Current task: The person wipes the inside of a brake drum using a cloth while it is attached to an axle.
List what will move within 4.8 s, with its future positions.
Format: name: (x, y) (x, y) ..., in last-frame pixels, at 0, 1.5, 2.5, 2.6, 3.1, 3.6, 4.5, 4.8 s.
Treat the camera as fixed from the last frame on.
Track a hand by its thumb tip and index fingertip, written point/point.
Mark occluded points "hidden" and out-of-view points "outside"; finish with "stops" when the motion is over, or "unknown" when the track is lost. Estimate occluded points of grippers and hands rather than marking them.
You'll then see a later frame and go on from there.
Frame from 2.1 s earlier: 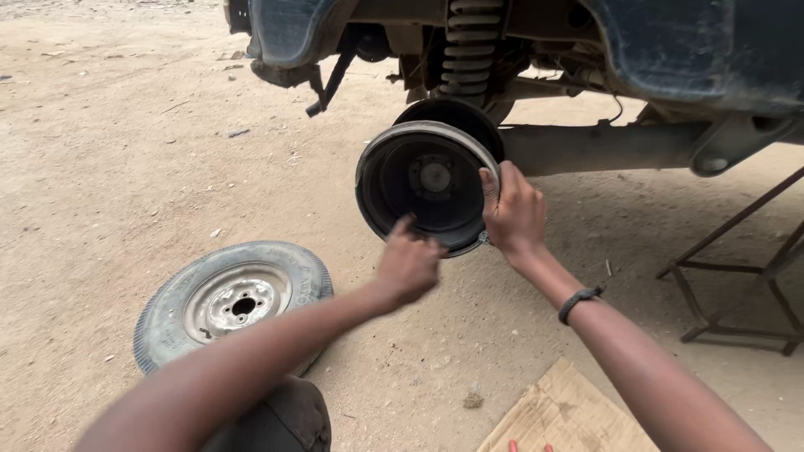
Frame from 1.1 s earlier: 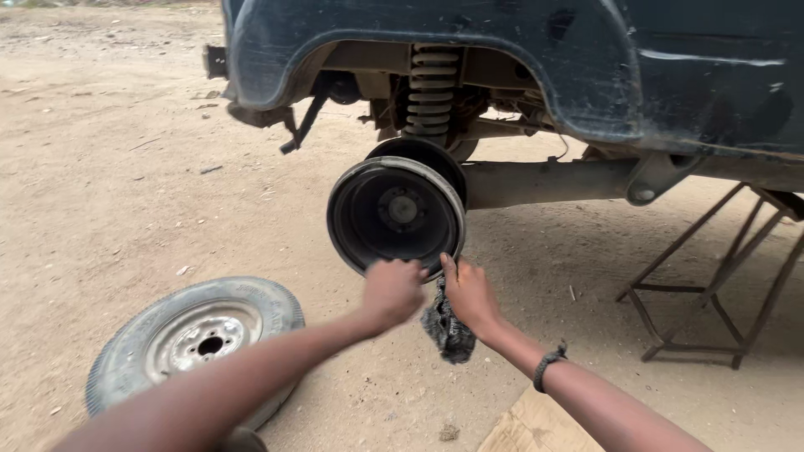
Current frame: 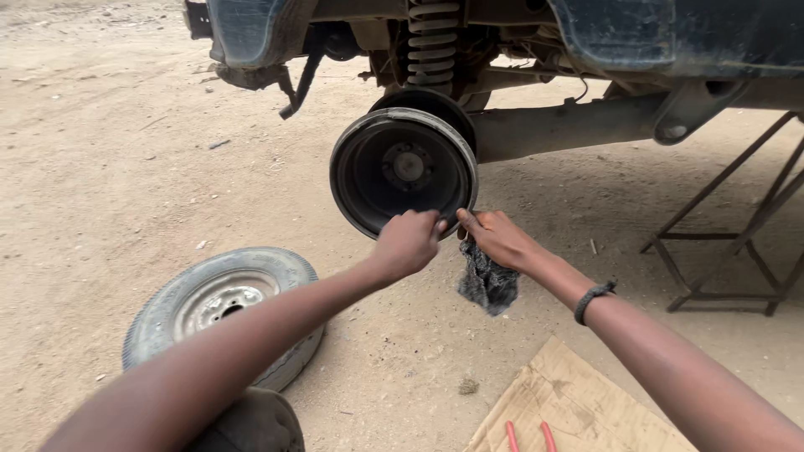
dark metal brake drum: (403, 176) (403, 176) (384, 174) (385, 177) (388, 178) (401, 173) stops
grey patterned cloth: (486, 279) (511, 293) (467, 217) (465, 218) (469, 214) (479, 217) (468, 240) (475, 247)
dark piece of sandpaper: (448, 221) hidden hidden hidden hidden hidden (431, 223) (426, 224)
left hand: (439, 227)/(430, 235) (434, 235)/(435, 233) (391, 244)/(387, 239) (416, 246)/(417, 244) (396, 248)/(403, 242) (391, 237)/(388, 244) (428, 227)/(426, 231) (389, 229)/(392, 218)
right hand: (458, 211)/(468, 243) (490, 232)/(473, 231) (419, 140)/(443, 147) (415, 137)/(440, 138) (420, 135)/(447, 133) (433, 132)/(458, 137) (447, 156)/(467, 169) (456, 166)/(474, 177)

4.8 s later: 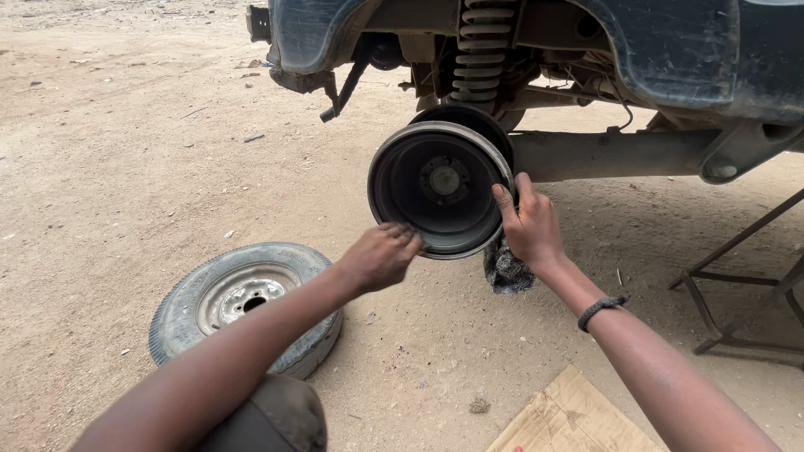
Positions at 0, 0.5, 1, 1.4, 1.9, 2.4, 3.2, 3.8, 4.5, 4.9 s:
dark metal brake drum: (441, 190) (438, 189) (442, 188) (432, 184) (413, 194) (427, 196) (424, 192) (422, 187) (419, 185) (415, 192)
grey patterned cloth: (507, 267) (506, 268) (540, 176) (499, 252) (486, 269) (503, 231) (484, 252) (478, 251) (470, 257) (476, 285)
dark piece of sandpaper: (459, 241) (450, 242) (458, 240) (464, 238) (429, 250) (435, 255) (438, 242) (441, 243) (415, 242) (401, 241)
left hand: (424, 243)/(426, 232) (447, 248)/(437, 251) (408, 244)/(413, 231) (457, 246)/(452, 255) (415, 260)/(413, 259) (420, 274)/(420, 265) (437, 262)/(429, 256) (430, 256)/(448, 237) (379, 231)/(388, 217) (365, 254)/(407, 231)
right hand: (495, 186)/(511, 198) (493, 188)/(510, 192) (432, 142)/(464, 136) (437, 134)/(465, 139) (468, 179)/(489, 188) (410, 162)/(448, 138) (413, 142)/(456, 129) (421, 139)/(463, 142) (469, 174)/(481, 193) (466, 181)/(486, 180)

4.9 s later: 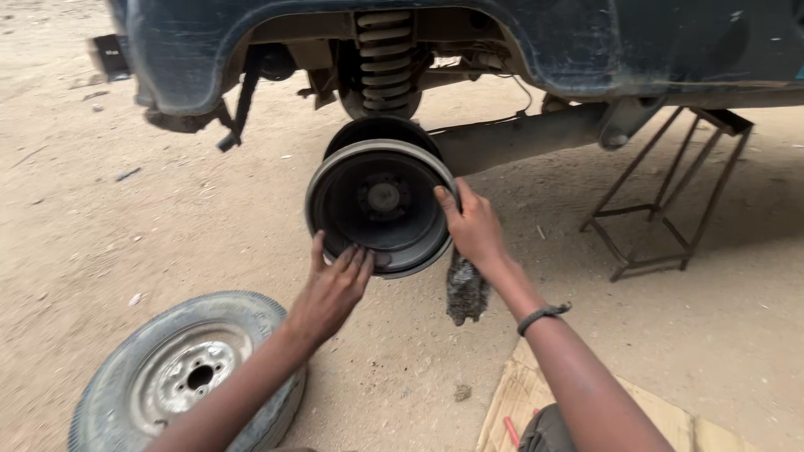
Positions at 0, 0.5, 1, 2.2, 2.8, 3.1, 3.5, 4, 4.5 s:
dark metal brake drum: (382, 207) (393, 202) (401, 206) (398, 200) (399, 202) (391, 200) (400, 201) (399, 200) (392, 205)
grey patterned cloth: (466, 289) (487, 290) (497, 289) (488, 276) (493, 285) (496, 285) (498, 287) (499, 291) (474, 312)
dark piece of sandpaper: (374, 259) (444, 237) (428, 249) (371, 253) (412, 253) (387, 256) (387, 259) (326, 261) (322, 264)
left hand: (340, 281)/(378, 247) (435, 284)/(441, 216) (409, 279)/(415, 241) (357, 258)/(375, 244) (389, 271)/(396, 264) (372, 265)/(383, 251) (396, 269)/(392, 252) (322, 257)/(319, 249) (318, 261)/(315, 258)
right hand: (437, 188)/(449, 180) (445, 183)/(460, 179) (452, 189)/(458, 194) (447, 193)/(457, 201) (452, 193)/(457, 195) (445, 193)/(454, 195) (455, 195)/(460, 193) (451, 199)/(471, 223) (460, 162)/(450, 197)

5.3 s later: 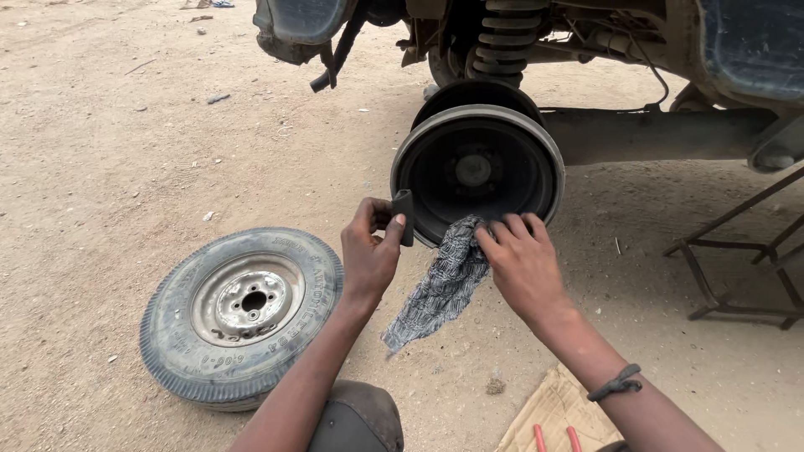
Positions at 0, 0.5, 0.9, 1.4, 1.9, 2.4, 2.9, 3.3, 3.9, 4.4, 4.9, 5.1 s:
grey patterned cloth: (446, 279) (423, 244) (396, 255) (516, 303) (467, 224) (416, 201) (469, 262) (483, 232) (477, 225) (413, 202) (567, 248) (609, 197)
dark piece of sandpaper: (403, 217) (384, 222) (361, 222) (406, 231) (386, 194) (374, 193) (352, 191) (373, 197) (371, 183) (379, 187) (345, 185) (423, 200)
left hand: (401, 214)/(396, 211) (381, 216)/(377, 214) (356, 222)/(353, 219) (402, 223)/(406, 202) (396, 225)/(379, 175) (377, 189)/(386, 184) (352, 195)/(363, 194) (375, 198)/(383, 196) (378, 188)/(376, 167) (383, 190)/(386, 176) (350, 192)/(350, 180) (421, 213)/(428, 184)
right hand: (501, 251)/(488, 232) (430, 226)/(427, 206) (428, 232)/(408, 220) (522, 255)/(512, 252) (488, 246)/(499, 216) (450, 221)/(444, 213) (492, 240)/(486, 237) (426, 219)/(429, 196) (497, 254)/(489, 214) (433, 208)/(430, 199) (594, 188)/(578, 203) (576, 179)/(604, 186)

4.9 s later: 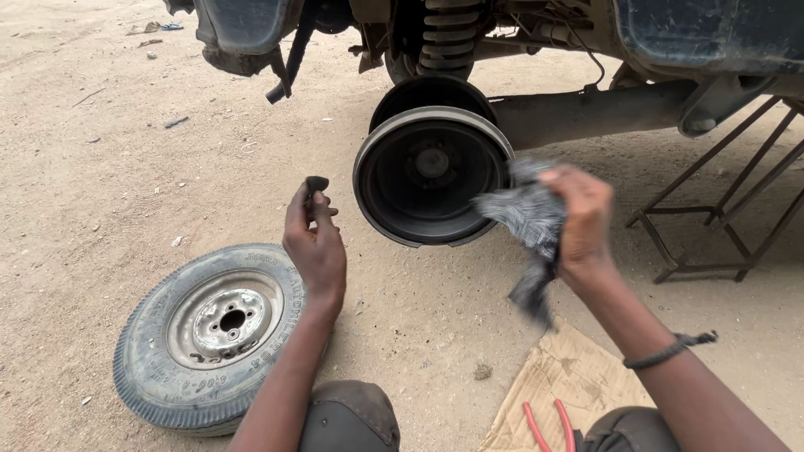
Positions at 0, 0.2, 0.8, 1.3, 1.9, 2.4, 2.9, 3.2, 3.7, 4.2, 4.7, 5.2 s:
dark metal brake drum: (433, 175) (433, 175) (439, 168) (437, 169) (450, 170) (451, 168) (447, 168) (444, 167) (433, 171) stops
grey patterned cloth: (531, 229) (565, 176) (490, 227) (489, 230) (501, 235) (509, 244) (511, 242) (506, 233) (529, 170) (470, 319) (498, 304) (550, 291)
dark piece of sandpaper: (315, 188) (392, 196) (419, 216) (430, 234) (465, 232) (461, 226) (473, 222) (424, 232) (392, 211) (384, 197) (387, 204) (425, 211)
left hand: (320, 195)/(319, 184) (391, 208)/(395, 180) (401, 225)/(414, 206) (420, 250)/(420, 243) (458, 239)/(456, 233) (454, 242)/(459, 230) (470, 237)/(475, 224) (411, 245)/(425, 230) (387, 211)/(398, 217) (380, 203)/(390, 205) (383, 205)/(391, 217) (405, 234)/(409, 205)
right hand: (550, 169)/(537, 185) (532, 162)/(560, 167) (476, 130)/(490, 146) (469, 138)/(488, 143) (479, 141)/(498, 137) (482, 142)/(499, 139) (482, 142)/(498, 144) (481, 140)/(494, 147) (501, 161)/(522, 158) (434, 285)/(431, 217) (483, 242)/(485, 218) (521, 275)/(520, 267)

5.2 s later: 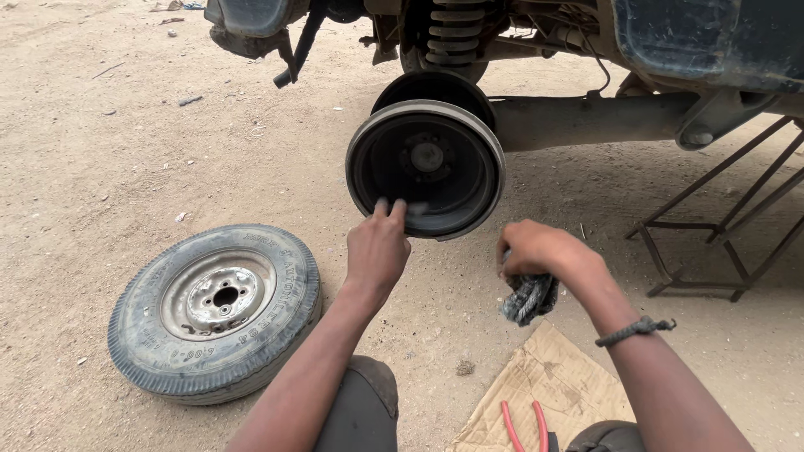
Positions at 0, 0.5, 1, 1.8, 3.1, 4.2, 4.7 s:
grey patterned cloth: (530, 296) (511, 254) (506, 256) (433, 207) (408, 260) (472, 230) (382, 241)
dark piece of sandpaper: (412, 210) (457, 217) (462, 218) (374, 204) (361, 201) (332, 197) (346, 189)
left hand: (391, 230)/(397, 203) (451, 229)/(449, 213) (448, 233)/(452, 228) (371, 200)/(373, 201) (347, 182)/(357, 206) (319, 185)/(336, 203) (325, 177)/(347, 195)
right hand: (503, 279)/(503, 271) (498, 229)/(502, 216) (492, 230)/(497, 206) (427, 242)/(427, 225) (404, 229)/(399, 214) (452, 226)/(456, 210) (403, 201)/(403, 193)

